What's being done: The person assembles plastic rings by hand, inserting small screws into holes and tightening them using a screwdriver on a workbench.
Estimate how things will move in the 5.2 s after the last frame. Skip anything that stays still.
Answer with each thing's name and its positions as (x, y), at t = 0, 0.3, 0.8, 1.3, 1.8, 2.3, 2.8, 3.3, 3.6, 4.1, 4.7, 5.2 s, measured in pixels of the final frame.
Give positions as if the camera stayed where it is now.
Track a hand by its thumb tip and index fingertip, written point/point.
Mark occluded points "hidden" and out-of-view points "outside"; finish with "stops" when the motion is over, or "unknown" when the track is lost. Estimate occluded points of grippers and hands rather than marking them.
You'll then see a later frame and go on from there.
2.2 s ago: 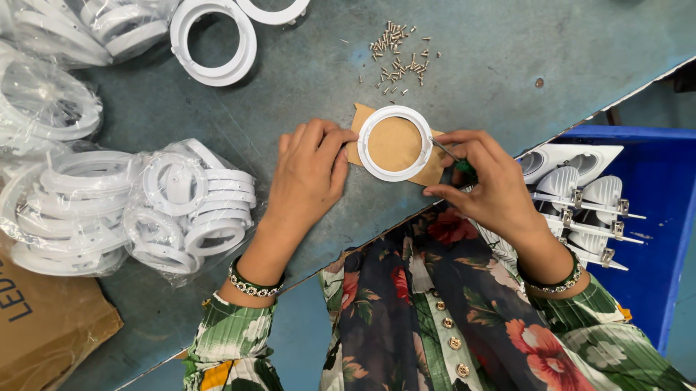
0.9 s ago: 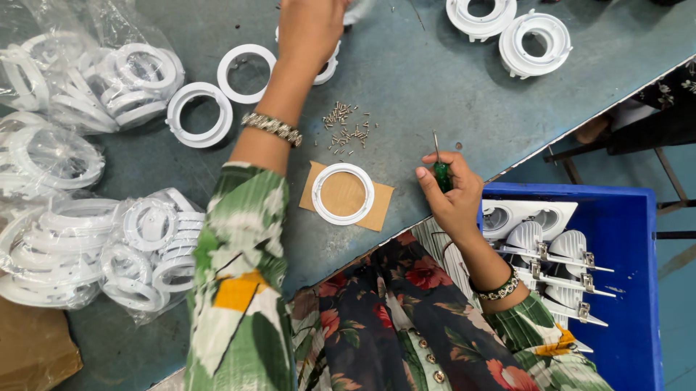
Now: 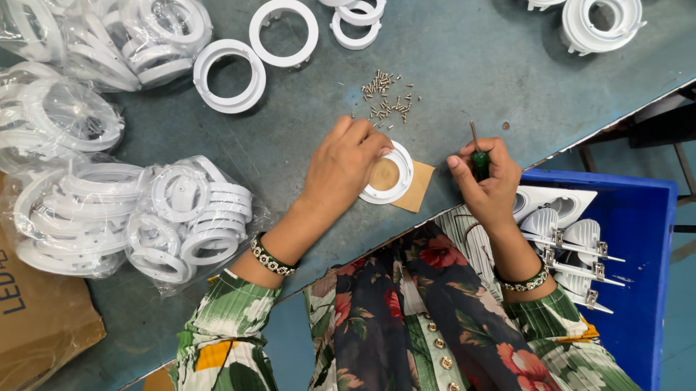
green-handled screwdriver: (478, 159) (476, 158) (474, 161) (445, 175) (440, 175) (438, 174) (439, 175) (447, 168) (460, 159) (448, 161) (445, 162) (442, 163)
left hand: (385, 153)/(384, 148) (385, 149)/(380, 145) (376, 142)/(372, 131) (387, 180)/(385, 173) (390, 175)/(391, 172) (391, 172)/(388, 170) (349, 131)/(344, 123) (348, 131)/(344, 119) (360, 100)/(362, 95) (359, 102)/(355, 95) (368, 103)/(363, 97) (371, 95)/(370, 90)
right hand: (453, 156)/(469, 153) (450, 156)/(466, 153) (438, 168)/(461, 157) (406, 200)/(437, 175) (402, 192)/(431, 170) (400, 190)/(429, 170) (400, 191)/(430, 170) (425, 180)/(432, 160) (462, 165)/(451, 140) (451, 169)/(453, 142) (449, 170)/(447, 152) (445, 172)/(442, 153)

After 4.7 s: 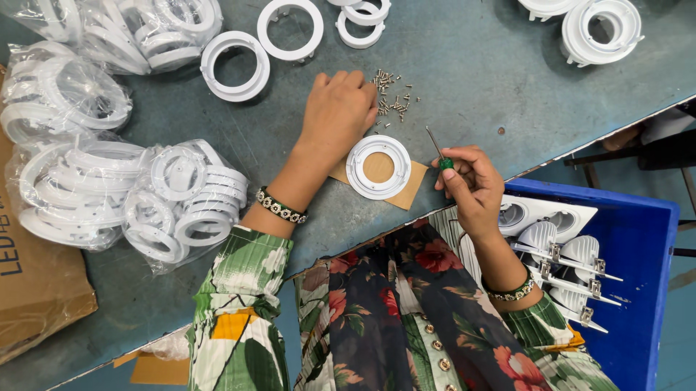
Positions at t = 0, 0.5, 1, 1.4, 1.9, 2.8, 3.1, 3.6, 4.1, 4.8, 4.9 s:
green-handled screwdriver: (445, 163) (442, 164) (438, 165) (441, 164) (433, 170) (428, 168) (428, 170) (430, 173) (466, 192) (448, 217) (447, 218)
small metal screw: hidden hidden hidden hidden (391, 157) (385, 158) (385, 156) (389, 157) (433, 174) (416, 202) (414, 202)
left hand: (375, 107)/(370, 101) (377, 101)/(377, 96) (376, 103)/(376, 98) (384, 89)/(379, 89) (387, 153)/(387, 139) (382, 158)/(379, 128) (382, 156)/(379, 128) (390, 164)/(385, 126) (408, 195)/(395, 171) (405, 201)/(403, 181) (404, 200)/(402, 181)
right hand: (448, 171)/(447, 153) (445, 172)/(442, 154) (441, 174)/(439, 156) (444, 172)/(442, 154) (430, 178)/(435, 162) (426, 174)/(432, 166) (426, 174)/(431, 163) (433, 175)/(431, 163) (466, 200)/(468, 186) (449, 225)/(457, 211) (449, 225)/(457, 211)

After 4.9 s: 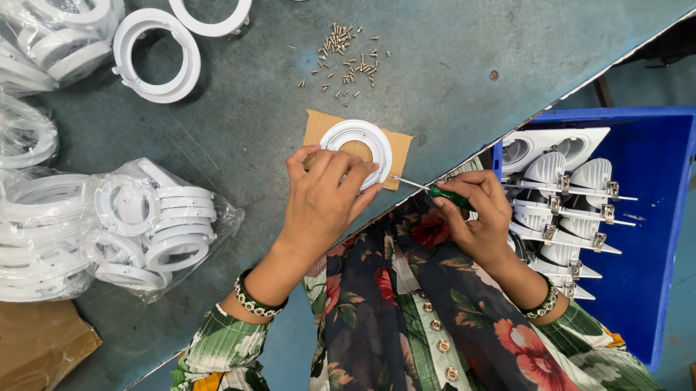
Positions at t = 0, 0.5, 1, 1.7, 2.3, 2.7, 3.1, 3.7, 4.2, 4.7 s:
green-handled screwdriver: (435, 192) (432, 193) (431, 195) (437, 198) (438, 200) (437, 202) (440, 210) (443, 207) (440, 210) (437, 209)
small metal screw: (395, 177) (390, 177) (390, 177) (397, 183) (410, 190) (405, 190) (409, 192) (411, 192) (408, 192) (404, 191)
left hand: (380, 186)/(374, 166) (380, 188)/(376, 169) (379, 191)/(377, 172) (376, 195)/(375, 172) (364, 182)/(366, 169) (369, 185)/(367, 170) (369, 186)/(367, 169) stops
right hand: (437, 199)/(445, 184) (434, 199)/(440, 185) (431, 203)/(441, 186) (431, 201)/(445, 189) (442, 198)/(445, 197) (432, 206)/(443, 198) (437, 212)/(440, 212) (441, 212)/(445, 206) (433, 218)/(441, 210) (433, 215)/(436, 206)

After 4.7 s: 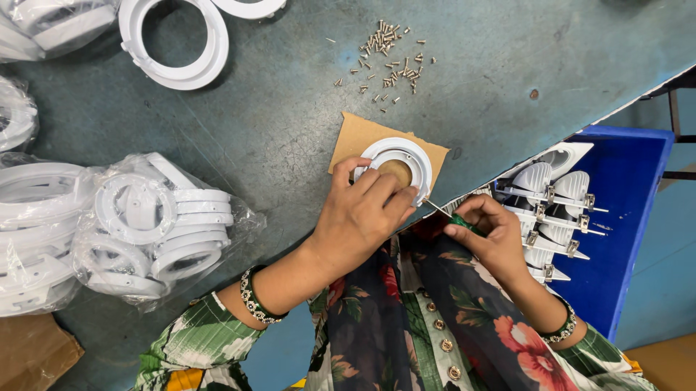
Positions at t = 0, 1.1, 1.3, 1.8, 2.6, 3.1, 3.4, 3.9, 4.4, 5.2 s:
green-handled screwdriver: (458, 220) (449, 216) (447, 215) (456, 218) (461, 219) (474, 216) (482, 211) (482, 208) (482, 203) (458, 210)
small metal screw: hidden hidden hidden hidden hidden (411, 124) (442, 172) (449, 184) (446, 175) (420, 186)
left hand: (410, 210)/(414, 188) (412, 214)/(417, 192) (411, 214)/(418, 192) (399, 211)/(402, 164) (380, 102)/(376, 93) (408, 141)/(413, 119) (433, 175)/(441, 164) (438, 182)/(445, 172) (442, 194)/(435, 158) (409, 199)/(418, 181)
right hand: (454, 227)/(457, 217) (450, 218)/(445, 218) (457, 215)/(444, 218) (465, 216)/(450, 219) (469, 222)/(457, 219) (477, 227)/(468, 210) (477, 218)/(485, 198) (475, 215)/(492, 197) (475, 212)/(489, 194) (451, 217)/(464, 204)

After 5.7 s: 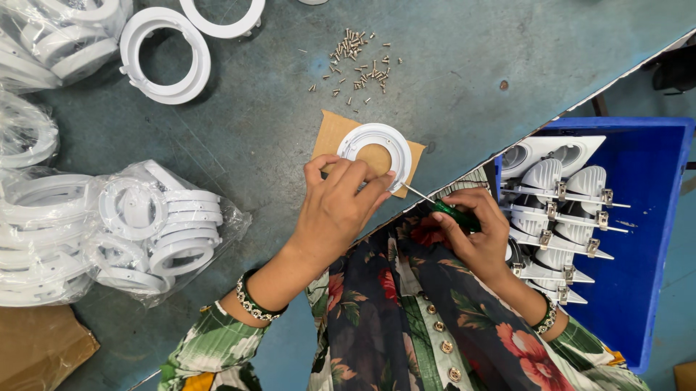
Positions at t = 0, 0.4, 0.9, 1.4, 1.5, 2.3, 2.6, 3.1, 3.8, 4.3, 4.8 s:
green-handled screwdriver: (442, 207) (443, 207) (445, 207) (447, 212) (451, 211) (453, 217) (455, 214) (451, 212) (445, 218) (451, 223) (447, 224)
large white plastic ring: (374, 160) (370, 159) (368, 156) (367, 160) (366, 160) (363, 162) (364, 160) (365, 161) (365, 161) (365, 163) (367, 173)
small white plastic ring: (374, 161) (370, 160) (369, 158) (368, 161) (367, 162) (364, 163) (364, 161) (366, 162) (366, 162) (365, 164) (368, 175)
small metal screw: (401, 184) (405, 185) (411, 187) (416, 191) (420, 193) (424, 197) (426, 197) (421, 195) (416, 193) (420, 197) (415, 206)
right hand: (437, 214)/(448, 200) (441, 213)/(453, 199) (443, 212)/(453, 198) (440, 219)/(455, 204) (449, 215)/(456, 210) (455, 217)/(451, 216) (459, 213)/(455, 216) (447, 218)/(454, 208) (441, 225)/(446, 208) (460, 207)/(446, 228) (439, 229)/(442, 211)

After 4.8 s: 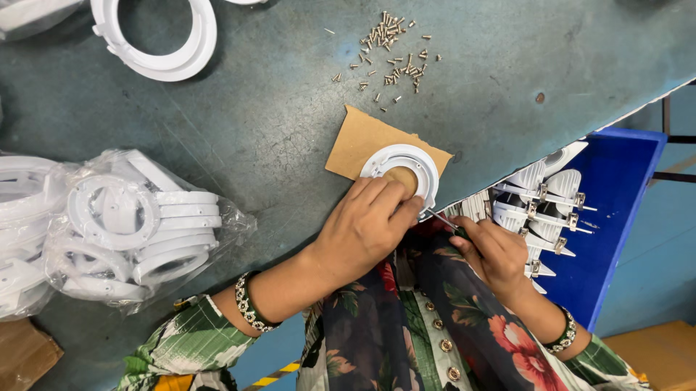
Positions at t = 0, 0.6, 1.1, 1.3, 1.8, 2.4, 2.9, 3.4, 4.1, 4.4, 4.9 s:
right hand: (451, 235)/(457, 217) (455, 231)/(459, 215) (452, 227)/(437, 234) (453, 231)/(455, 216) (462, 225)/(445, 234) (454, 228)/(461, 214) (456, 225)/(454, 217) (460, 226)/(446, 229) (451, 226)/(454, 213) (464, 215)/(446, 226) (460, 215)/(437, 233)

